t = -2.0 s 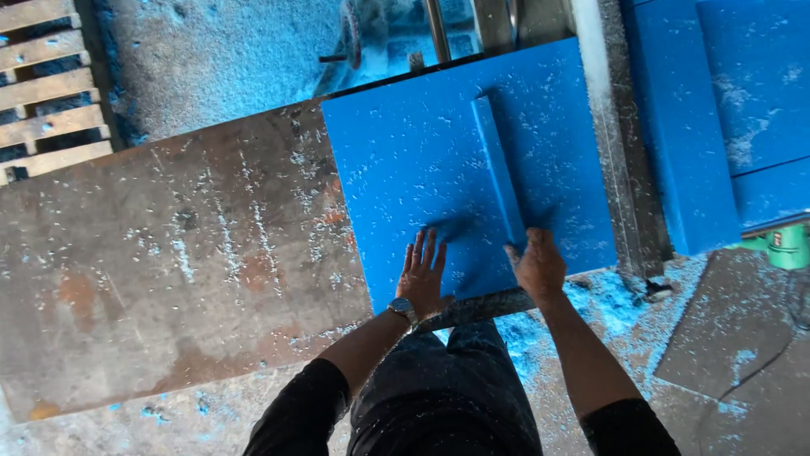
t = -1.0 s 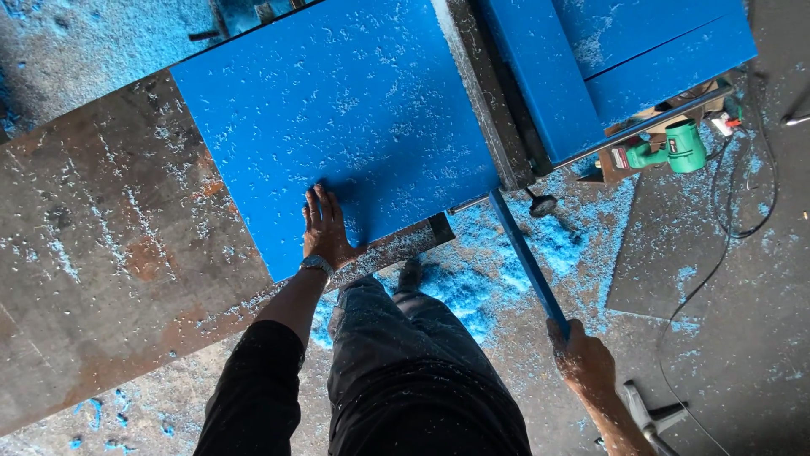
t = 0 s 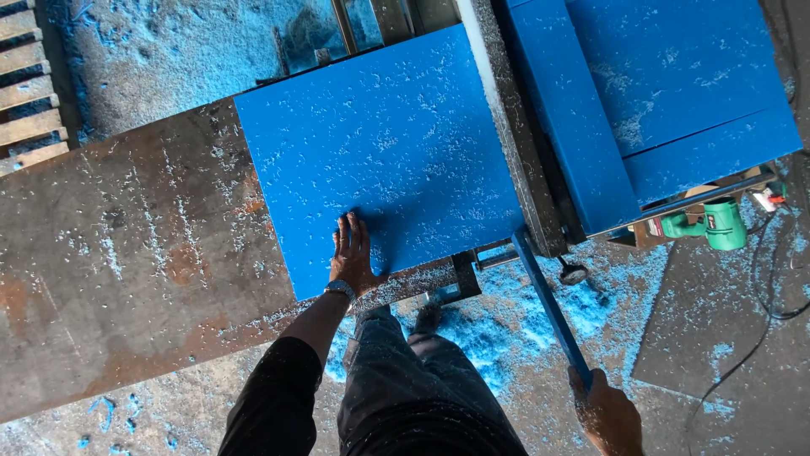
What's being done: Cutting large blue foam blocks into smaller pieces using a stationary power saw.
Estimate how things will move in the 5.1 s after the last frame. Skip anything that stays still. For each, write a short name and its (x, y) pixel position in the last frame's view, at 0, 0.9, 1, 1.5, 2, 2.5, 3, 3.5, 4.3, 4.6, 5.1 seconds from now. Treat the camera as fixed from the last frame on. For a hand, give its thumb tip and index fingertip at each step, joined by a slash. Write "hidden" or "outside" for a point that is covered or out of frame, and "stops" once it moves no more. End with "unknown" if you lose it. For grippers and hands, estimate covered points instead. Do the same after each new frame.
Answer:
large blue foam block: (382, 160) (382, 154) (381, 154) (375, 140) (357, 116) (343, 96) (337, 74) (319, 50) (304, 48) (305, 36) (305, 30)
thin blue push stick: (552, 308) (551, 300) (551, 300) (553, 282) (544, 250) (532, 225) (527, 198) (497, 164) (364, 94) (313, 40) (306, 29)
cut blue foam strip: hidden hidden hidden hidden hidden hidden hidden (413, 30) outside outside outside
rusty metal sliding saw table: (175, 241) (171, 235) (172, 236) (174, 236) (167, 220) (149, 204) (141, 184) (134, 159) (152, 120) (149, 114) (149, 114)
left hand: (386, 272)/(361, 222) (385, 267)/(360, 214) (385, 264)/(360, 213) (388, 259)/(358, 202) (378, 238)/(345, 182) (367, 217)/(331, 159) (359, 194)/(323, 137) (343, 171)/(307, 114) (316, 103)/(292, 88) (339, 74)/(322, 15) (339, 67)/(327, 9)
right hand: (573, 376)/(587, 397) (573, 368)/(588, 384) (572, 365)/(588, 384) (574, 349)/(591, 363) (567, 313)/(586, 322) (556, 284)/(577, 293) (540, 250)/(566, 259) (510, 215)/(533, 225) (369, 138)/(388, 145) outside outside

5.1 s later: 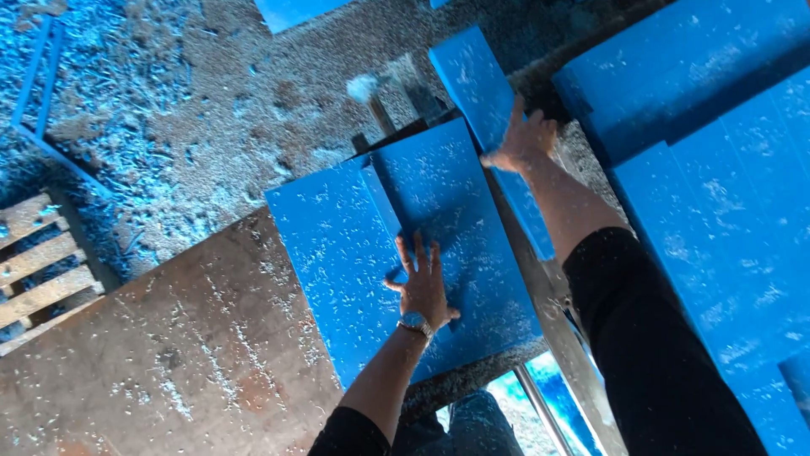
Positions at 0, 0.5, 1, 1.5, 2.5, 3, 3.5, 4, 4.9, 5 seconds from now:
large blue foam block: (402, 256) (408, 283) (395, 291) (382, 287) (432, 385) (442, 397) (451, 393) (461, 400) stops
thin blue push stick: (396, 241) (423, 355) stops
cut blue foam strip: (502, 142) (570, 212) (720, 407) outside outside (773, 328) (784, 329) (768, 317) (733, 292) (728, 290)
rusty metal sliding saw table: (244, 365) (244, 365) (221, 378) (221, 391) outside outside outside stops
left hand: (457, 318)/(434, 247) (375, 192)/(346, 170) (368, 262)/(344, 232) (424, 370)/(371, 326) (457, 432)/(403, 392) (452, 448)/(395, 407) stops
right hand: (486, 161)/(525, 100) (543, 233)/(582, 143) outside/(735, 383) outside outside (745, 335)/(781, 284) (700, 364)/(752, 301) (667, 348)/(720, 303) (733, 365)/(775, 339) (727, 359)/(775, 332)

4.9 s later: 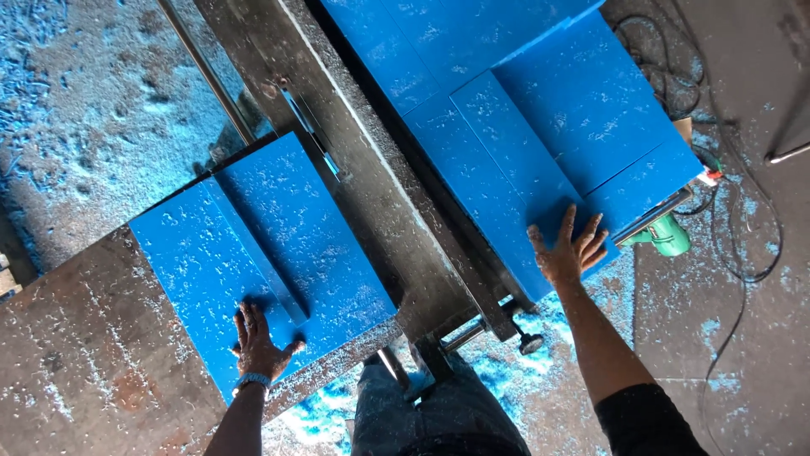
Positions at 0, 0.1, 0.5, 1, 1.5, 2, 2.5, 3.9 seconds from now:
large blue foam block: (263, 266) (263, 266) (263, 266) (257, 266) (259, 263) (268, 255) (261, 272) (323, 248)
cut blue foam strip: (534, 172) (533, 173) (532, 167) (517, 134) stops
left hand: (306, 341)/(255, 306) (307, 340)/(254, 306) (306, 332)/(255, 299) (302, 337)/(255, 308) (310, 340)/(266, 313) (300, 360)/(265, 328) (229, 353)/(210, 340) (260, 280)/(242, 283)
right hand: (530, 228)/(573, 205) (525, 224)/(571, 199) (594, 219)/(614, 219) (623, 234)/(627, 235) (344, 335)/(348, 319) (383, 305)/(388, 309) (326, 134)/(336, 110) (396, 305)/(423, 324)

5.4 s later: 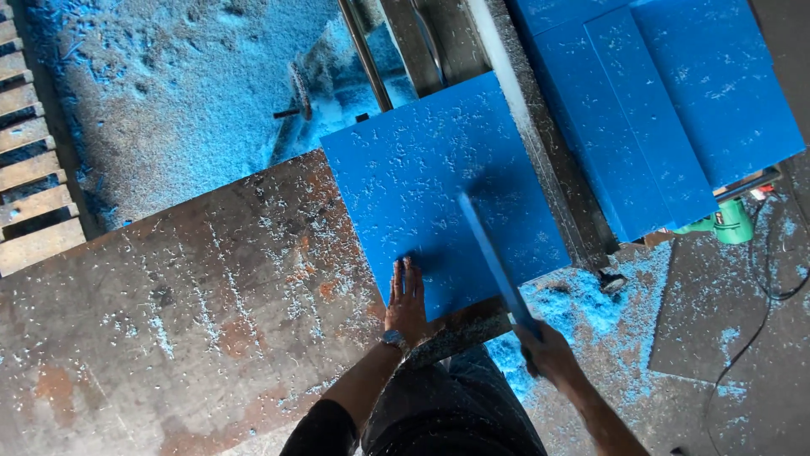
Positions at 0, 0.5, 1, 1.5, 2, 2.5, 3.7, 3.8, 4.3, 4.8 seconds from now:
large blue foam block: (445, 199) (426, 186) (425, 185) (433, 187) (433, 184) (433, 183) (425, 165) (424, 166) (425, 159) (423, 154)
thin blue push stick: (499, 266) (603, 347) (606, 349) (602, 342) (601, 335) (599, 331) (613, 317) (615, 320) (614, 315) (613, 305)
left hand: (442, 320)/(414, 267) (430, 307)/(403, 258) (431, 306)/(403, 259) (432, 305)/(407, 258) (430, 298)/(405, 253) (429, 299)/(404, 251) (429, 284)/(402, 237) (430, 285)/(402, 236) (429, 285)/(400, 234) (430, 279)/(397, 228)
right hand: (517, 325)/(515, 333) (618, 410)/(634, 424) (616, 401)/(635, 415) (614, 398)/(629, 407) (612, 390)/(628, 401) (609, 386)/(625, 394) (617, 366)/(630, 371) (617, 365)/(631, 369) (618, 362)/(632, 367) (621, 348)/(636, 334)

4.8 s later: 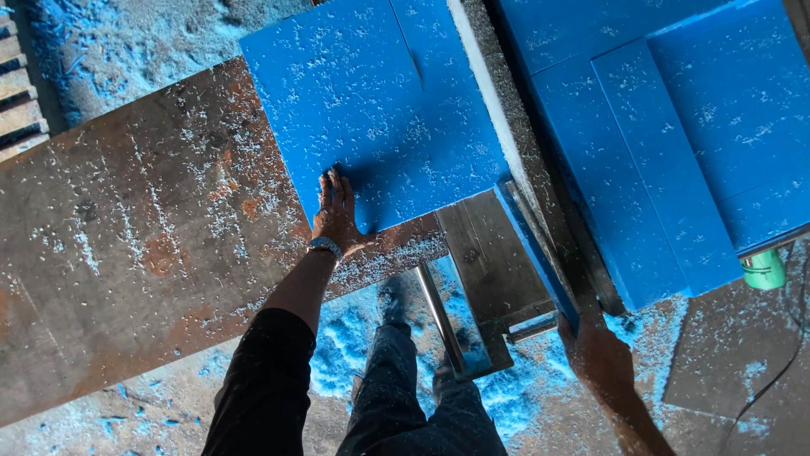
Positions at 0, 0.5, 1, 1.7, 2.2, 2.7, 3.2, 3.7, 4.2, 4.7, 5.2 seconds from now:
large blue foam block: (377, 104) (370, 90) (360, 81) (355, 63) (330, 74) (341, 92) (331, 93) (318, 52) (319, 58) (311, 68) (315, 97)
thin blue push stick: (538, 260) (539, 244) (534, 234) (520, 210) (495, 157) (395, 190) (388, 195) (356, 193) (337, 198) stops
cut blue foam strip: hidden hidden hidden (419, 27) outside outside outside outside outside outside (583, 162)
rusty metal sliding saw table: (152, 231) (150, 222) (147, 213) (153, 194) (164, 191) (170, 204) (170, 204) (170, 204) (170, 204) (168, 195) (165, 206)
left hand: (376, 237)/(343, 178) (376, 227)/(339, 168) (368, 216)/(333, 159) (362, 198)/(328, 143) (326, 208)/(308, 159) (314, 39)/(293, 14) (292, 29)/(267, 5) (363, 121)/(320, 78) (406, 74)/(404, 44) (406, 93)/(401, 78) (394, 147)/(375, 115)
right hand: (561, 322)/(582, 311) (564, 307)/(583, 310) (555, 291)/(577, 298) (537, 254)/(558, 267) (485, 191)/(512, 201) (371, 222)/(391, 217) (361, 224)/(384, 227) (409, 5)/outside outside outside (570, 275)/(622, 194)

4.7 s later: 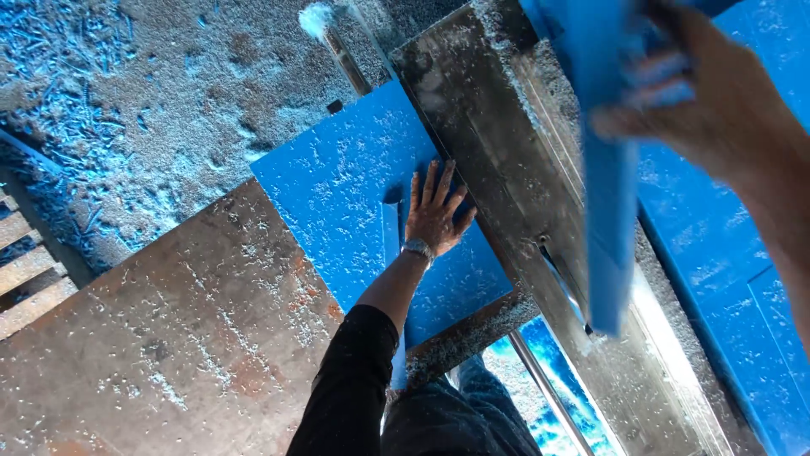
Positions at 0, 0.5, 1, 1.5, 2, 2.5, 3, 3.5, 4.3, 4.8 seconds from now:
large blue foam block: (382, 215) (387, 237) (384, 246) (403, 277) (425, 304) (419, 333) stops
cut blue foam strip: (607, 133) (741, 367) outside outside outside outside (763, 215) (741, 206) outside (748, 209)
rusty metal sliding saw table: (235, 352) (233, 363) (228, 366) (249, 401) (269, 429) (277, 451) stops
left hand: (473, 210)/(461, 190) (464, 263)/(438, 232) (469, 304)/(437, 276) (482, 355)/(460, 326) (522, 381)/(493, 356) (696, 316)/(652, 280) (625, 233)/(567, 227) (638, 238)/(585, 224) (655, 250)/(592, 234) (639, 253)/(576, 236)
right hand: (591, 134)/(637, 11) (717, 447)/(747, 352) outside/(751, 415) outside/(751, 440) (780, 447)/(806, 393) (777, 272)/outside (742, 211)/(754, 178) (728, 205)/(741, 184) outside/(783, 288) (787, 280)/(748, 278)

